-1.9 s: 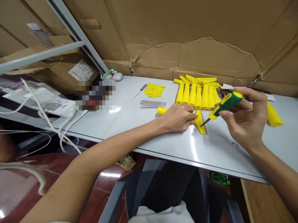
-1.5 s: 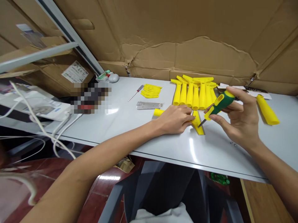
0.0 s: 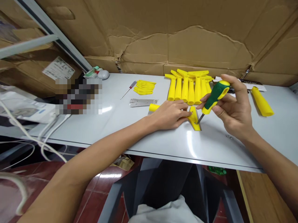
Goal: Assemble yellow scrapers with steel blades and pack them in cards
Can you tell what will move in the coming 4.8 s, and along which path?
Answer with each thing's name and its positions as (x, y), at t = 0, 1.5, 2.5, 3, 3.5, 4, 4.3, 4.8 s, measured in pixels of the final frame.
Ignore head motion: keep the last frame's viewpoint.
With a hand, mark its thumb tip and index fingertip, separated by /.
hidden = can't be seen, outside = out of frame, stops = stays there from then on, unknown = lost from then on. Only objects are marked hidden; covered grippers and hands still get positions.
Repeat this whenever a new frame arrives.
green and yellow screwdriver: (212, 100) (206, 104) (208, 104) (208, 103) (209, 103) (202, 106) (205, 105) (205, 107)
right hand: (211, 116)/(222, 79) (206, 125)/(223, 86) (208, 123)/(225, 87) (208, 122)/(226, 87) (208, 120)/(227, 87) (207, 122)/(224, 87) (208, 124)/(225, 86) (206, 124)/(223, 88)

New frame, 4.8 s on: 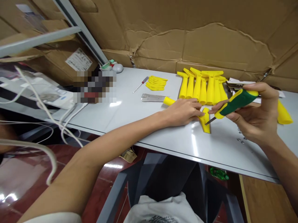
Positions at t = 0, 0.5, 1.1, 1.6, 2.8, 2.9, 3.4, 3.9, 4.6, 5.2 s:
yellow scraper with steel blade: (203, 119) (203, 119) (204, 123) (204, 133) (188, 85) (190, 84) (194, 87) (195, 94) (208, 106) (208, 114)
green and yellow screwdriver: (231, 105) (229, 103) (248, 97) (236, 98) (209, 114) (210, 112) (214, 114) stops
left hand: (199, 117)/(204, 117) (198, 119)/(199, 118) (200, 123)/(202, 117) (204, 130)/(200, 127) (203, 87)/(191, 97) (207, 89)/(194, 97) (213, 92)/(197, 98) (211, 102)/(197, 105) (217, 120)/(206, 118) (211, 126)/(200, 123)
right hand: (219, 124)/(245, 89) (215, 120)/(248, 84) (230, 111)/(276, 73) (227, 103)/(256, 73) (207, 117)/(204, 110) (208, 117)/(204, 110) (248, 112)/(247, 113) (240, 120)/(240, 119) (218, 119)/(213, 115) (213, 123)/(211, 122)

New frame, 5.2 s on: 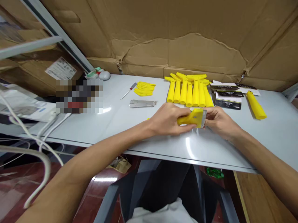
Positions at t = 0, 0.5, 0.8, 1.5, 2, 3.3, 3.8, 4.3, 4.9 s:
yellow scraper with steel blade: (192, 118) (186, 117) (186, 116) (183, 118) (183, 117) (183, 113) (182, 113) (182, 114) (186, 108)
left hand: (196, 128)/(186, 126) (191, 121)/(186, 120) (185, 118)/(182, 119) (184, 121)/(184, 120) (184, 120)/(181, 121) (184, 119)/(176, 120) (183, 119)/(175, 120) (185, 121)/(181, 123) (193, 119)/(190, 121)
right hand: (196, 126)/(196, 124) (198, 118)/(198, 122) (230, 97)/(228, 100) (234, 125)/(233, 124) (229, 120)/(234, 120) (225, 121)/(227, 123) (225, 122)/(225, 120) (225, 116)/(226, 114) (198, 118)/(197, 117)

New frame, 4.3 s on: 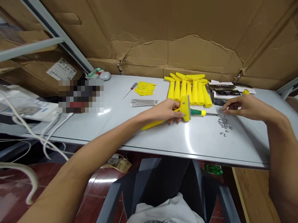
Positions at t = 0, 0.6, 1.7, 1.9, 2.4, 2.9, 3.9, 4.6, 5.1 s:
yellow scraper with steel blade: (182, 110) (187, 103) (188, 107) (189, 106) (188, 113) (189, 122) (189, 126) (189, 126) (190, 128)
green and yellow screwdriver: (199, 113) (199, 113) (199, 113) (199, 113) (199, 113) (199, 113) (227, 90) (220, 93) (213, 96)
left hand: (185, 116)/(182, 118) (193, 113)/(190, 116) (192, 115)/(184, 118) (191, 115)/(183, 118) (190, 116)/(183, 119) (186, 119)/(181, 120) (188, 117)/(183, 120) (188, 116)/(184, 119) (189, 118)/(186, 119)
right hand: (223, 112)/(224, 110) (198, 112)/(197, 112) (192, 118)/(196, 112) (193, 116)/(196, 113) (195, 116)/(196, 119) (199, 119)/(190, 118) (216, 100)/(238, 68) (213, 99)/(236, 69) (207, 102)/(227, 73)

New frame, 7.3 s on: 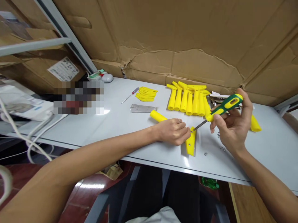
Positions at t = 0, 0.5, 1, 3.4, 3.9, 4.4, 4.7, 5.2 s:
yellow scraper with steel blade: (189, 139) (190, 138) (189, 130) (190, 128) (189, 128) (190, 129) (189, 125) (184, 129)
green and yellow screwdriver: (220, 110) (216, 111) (200, 102) hidden (213, 107) (249, 100) (215, 144) (218, 133)
left hand: (189, 130)/(184, 132) (189, 130)/(186, 131) (185, 120)/(181, 123) (187, 120)/(185, 123) (186, 121)/(185, 121) (189, 122)/(187, 121) (185, 118)/(185, 117) (179, 129)/(184, 122)
right hand: (207, 119)/(236, 91) (200, 122)/(224, 92) (196, 106)/(202, 84) unknown

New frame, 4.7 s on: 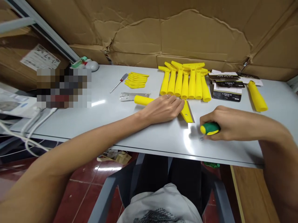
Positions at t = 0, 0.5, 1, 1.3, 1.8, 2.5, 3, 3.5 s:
yellow scraper with steel blade: (184, 110) (179, 115) (187, 117) (186, 118) (186, 118) (185, 119) (190, 116) (187, 114)
green and yellow screwdriver: (212, 128) (216, 117) (221, 77) (209, 82) (208, 84) (201, 87) (207, 88) (208, 81)
left hand: (178, 103)/(180, 101) (173, 115)/(180, 108) (181, 116)/(186, 115) (181, 116)/(185, 116) (180, 117)/(185, 117) (180, 118)/(184, 117) (185, 116)/(183, 115) (181, 111)/(182, 111)
right hand: (206, 137)/(212, 135) (212, 122)/(219, 123) (215, 81)/(231, 47) (205, 83)/(218, 63) (204, 84)/(218, 66) (204, 90)/(206, 63) (193, 99)/(210, 66) (193, 101)/(225, 54)

